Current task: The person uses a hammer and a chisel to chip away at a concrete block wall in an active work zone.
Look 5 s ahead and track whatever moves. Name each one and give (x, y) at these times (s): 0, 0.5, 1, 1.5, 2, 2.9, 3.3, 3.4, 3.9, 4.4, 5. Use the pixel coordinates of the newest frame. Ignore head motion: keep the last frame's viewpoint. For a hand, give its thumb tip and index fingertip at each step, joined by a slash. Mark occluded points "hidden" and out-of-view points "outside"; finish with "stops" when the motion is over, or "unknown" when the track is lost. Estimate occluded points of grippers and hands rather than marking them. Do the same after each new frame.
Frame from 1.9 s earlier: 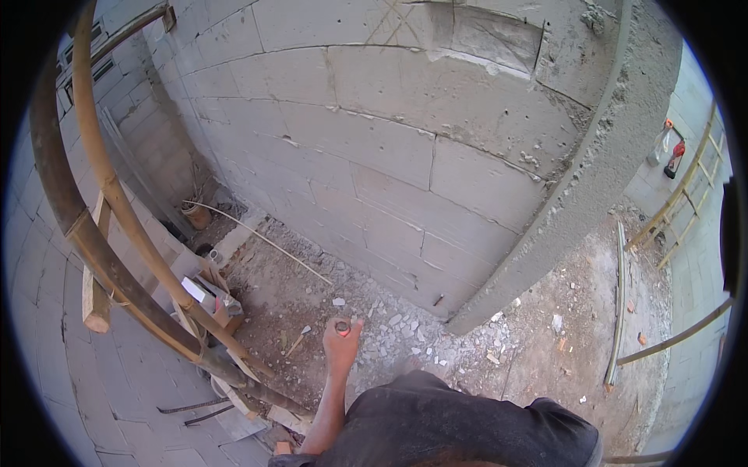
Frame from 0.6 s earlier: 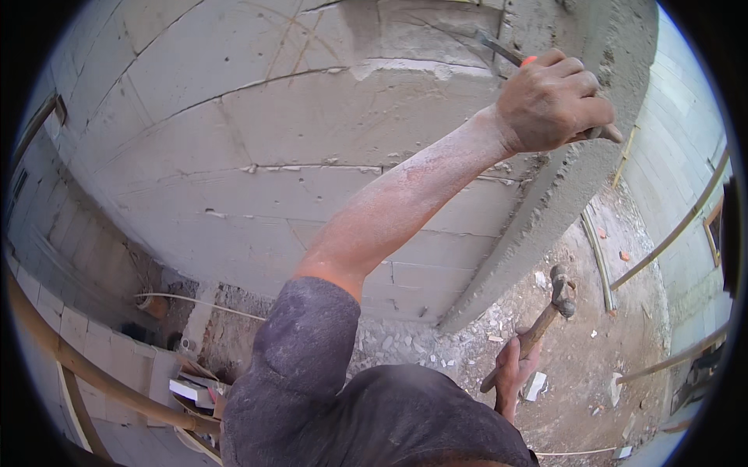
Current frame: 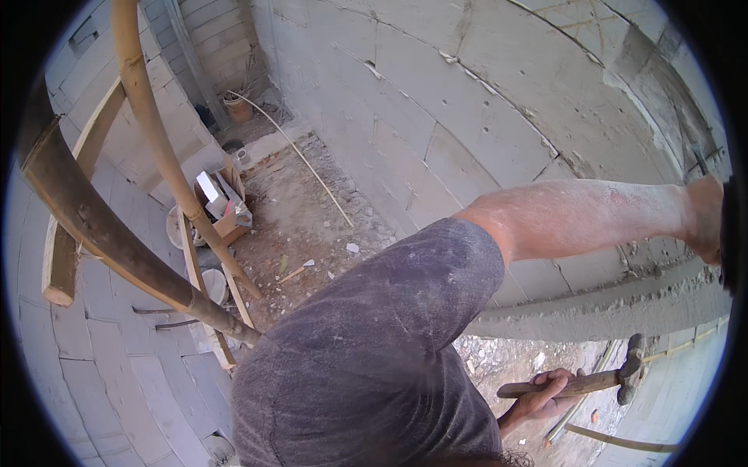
steel chisel with orange grip: (705, 169) (712, 230) (712, 223) (715, 212) (718, 211) (714, 208) (711, 196) (711, 195) (708, 188) (704, 190) (700, 179)
ball-peen hammer with wooden handle: (581, 384) (601, 387) (626, 394) (678, 350) (675, 358) (676, 359) (684, 324) (683, 342) (684, 320) (667, 354) (679, 324)
right hand: (569, 374)/(584, 369) (593, 383)/(605, 366) (620, 386)/(629, 365) (674, 349)/(667, 330) (680, 351)/(673, 335) (683, 332)/(672, 324) (690, 328)/(677, 321) (689, 333)/(678, 323) (688, 320)/(674, 313) (672, 345)/(664, 332) (682, 308)/(669, 301)

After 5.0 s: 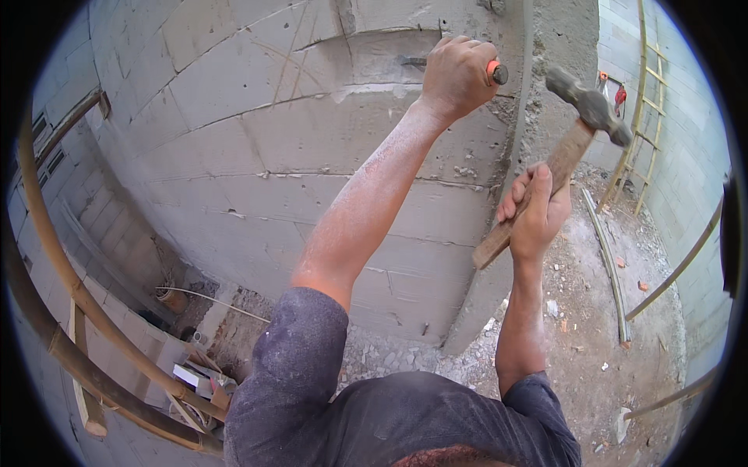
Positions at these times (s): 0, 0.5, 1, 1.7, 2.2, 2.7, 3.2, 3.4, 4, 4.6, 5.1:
steel chisel with orange grip: (460, 68) (461, 68) (473, 85) (481, 84) (469, 81) (484, 86) (471, 85) (474, 89) (465, 82) (471, 83) (461, 86)
ball-peen hammer with wooden handle: (554, 172) (532, 156) (570, 199) (594, 236) (551, 177) (579, 216) (587, 220) (590, 225) (536, 172) (581, 210) (536, 177)
left hand: (502, 66)/(488, 67) (502, 65)/(490, 64) (500, 82)/(491, 82) (510, 84)/(494, 85) (503, 81)/(489, 84) (510, 87)/(496, 87) (508, 85)/(487, 87) (510, 86)/(488, 89) (503, 85)/(484, 87) stops
right hand: (538, 161)/(525, 172) (540, 153)/(528, 166) (559, 187)/(544, 193) (576, 219)/(561, 205) (548, 182)/(532, 192) (556, 192)/(541, 196) (578, 216)/(561, 206) (582, 220)/(565, 209) (534, 175)/(523, 188) (576, 191)/(554, 191) (530, 175)/(518, 188)

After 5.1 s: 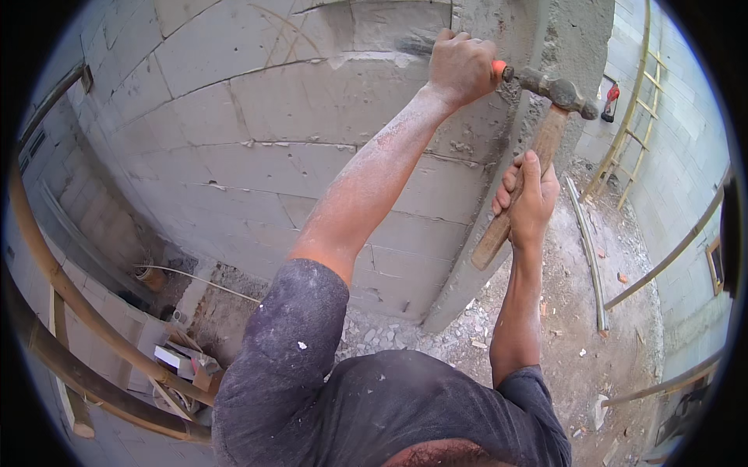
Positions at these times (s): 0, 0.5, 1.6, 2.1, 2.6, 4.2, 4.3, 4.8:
steel chisel with orange grip: (465, 62) (471, 60) (442, 52) (443, 52) (448, 54) (419, 53) stops
ball-peen hammer with wooden handle: (538, 159) (558, 181) (543, 161) (510, 138) (532, 160) (496, 134) (521, 146) (494, 134)
left hand: (505, 64)/(486, 64) (504, 64)/(486, 62) (475, 51)/(462, 51) (482, 53)/(463, 55) (479, 56)/(464, 56) (457, 49)/(442, 51) (456, 49)/(442, 51) (451, 53)/(440, 54)
right hand: (532, 156)/(518, 168) (552, 161)/(532, 166) (529, 145)/(514, 154) (509, 137)/(499, 149) (510, 142)/(498, 151) (489, 132)/(481, 146) (499, 136)/(488, 146) (493, 132)/(483, 148)

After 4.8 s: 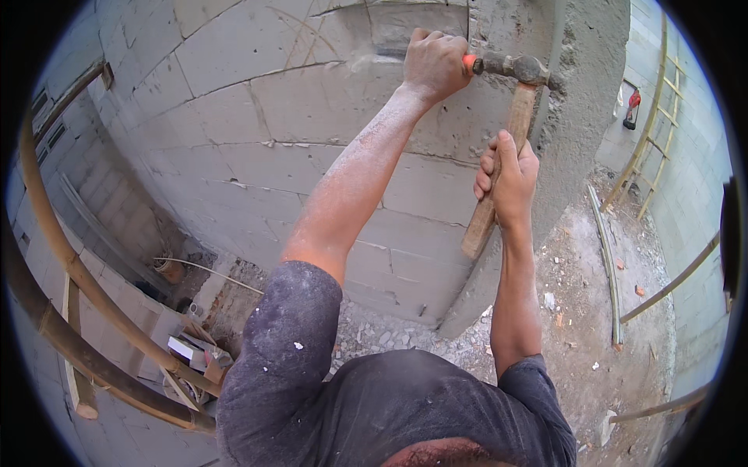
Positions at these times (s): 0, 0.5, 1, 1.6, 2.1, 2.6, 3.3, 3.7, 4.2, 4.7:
steel chisel with orange grip: (439, 58) (429, 55) (437, 52) (433, 54) (420, 57) (465, 50) (448, 42) (453, 34) (458, 32) (439, 28)
ball-peen hammer with wooden handle: (512, 140) (550, 172) (562, 175) (541, 153) (501, 133) (540, 168) (533, 191) (502, 142) (535, 155) (514, 120)
left hand: (470, 56)/(458, 57) (454, 48)/(443, 50) (467, 51)/(454, 53) (463, 53)/(450, 53) (452, 55)/(442, 55) (492, 50)/(480, 51) (475, 50)/(471, 49) (487, 44)/(473, 41) (485, 36)/(471, 33) (475, 32)/(461, 29)
right hand: (511, 138)/(502, 154) (550, 158)/(530, 161) (544, 149)/(524, 151) (519, 137)/(506, 148) (493, 125)/(482, 141) (530, 162)/(518, 173) (521, 187)/(509, 190) (496, 144)/(484, 149) (519, 136)/(503, 144) (507, 119)/(497, 132)

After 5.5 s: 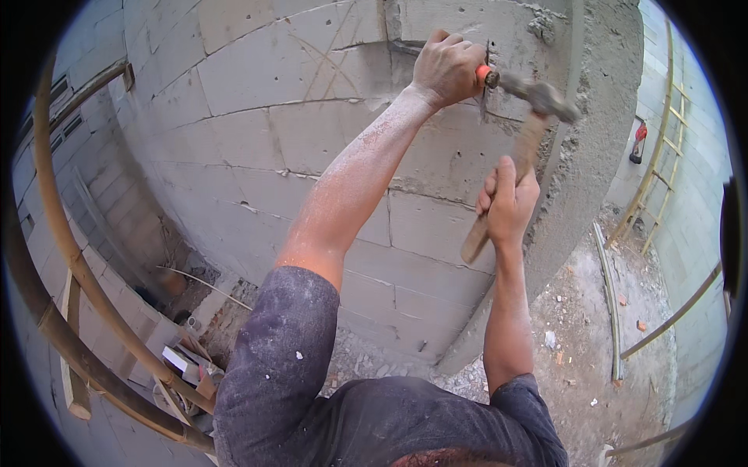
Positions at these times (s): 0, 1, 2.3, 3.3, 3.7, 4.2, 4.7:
steel chisel with orange grip: (451, 64) (451, 66) (464, 99) (474, 84) (484, 75) (466, 73) (468, 67)
ball-peen hammer with wooden handle: (517, 161) (544, 199) (543, 224) (546, 209) (572, 210) (532, 175) (522, 170)
left hand: (480, 68)/(468, 67) (485, 71)/(468, 70) (498, 104)/(486, 105) (510, 85)/(495, 83) (515, 76)/(499, 76) (502, 72)/(489, 72) (496, 72)/(485, 70)
right hand: (522, 158)/(514, 168) (529, 177)/(513, 178) (534, 213)/(518, 221) (544, 202)/(525, 211) (552, 187)/(535, 193) (524, 171)/(509, 183) (515, 166)/(505, 177)

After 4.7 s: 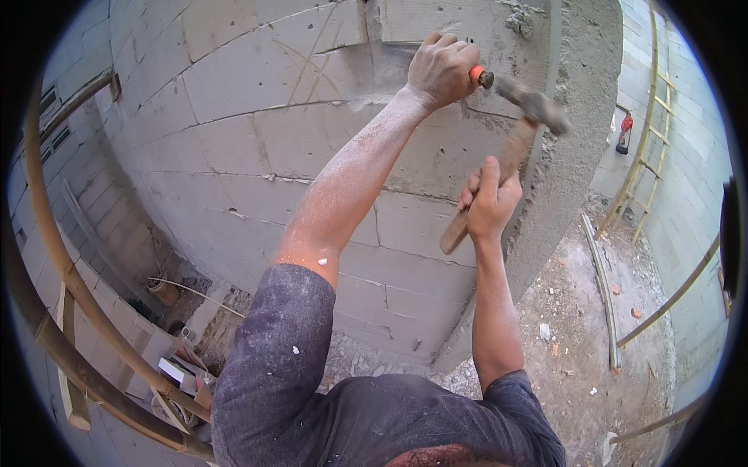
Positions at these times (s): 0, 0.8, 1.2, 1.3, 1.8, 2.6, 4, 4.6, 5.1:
steel chisel with orange grip: (448, 64) (432, 62) (420, 153) (411, 208) (352, 333) (326, 286) (334, 94) (344, 81) (348, 83)
ball-peen hammer with wooden handle: (505, 163) (520, 174) (503, 243) (501, 267) (447, 339) (402, 331) (321, 296) (283, 171) (257, 163)
left hand: (476, 68)/(465, 67) (460, 59)/(450, 59) (449, 151)/(432, 158) (432, 192)/(410, 205) (352, 343)/(347, 344) (325, 292)/(334, 284) (344, 97)/(330, 83) (346, 81)/(344, 70) (350, 80)/(348, 69)
right hand: (498, 160)/(489, 172) (502, 158)/(490, 173) (495, 242)/(485, 253) (495, 267)/(485, 276) (443, 329)/(440, 341) (402, 321)/(397, 331) (313, 285)/(322, 299) (272, 190)/(272, 194) (257, 167)/(256, 168)

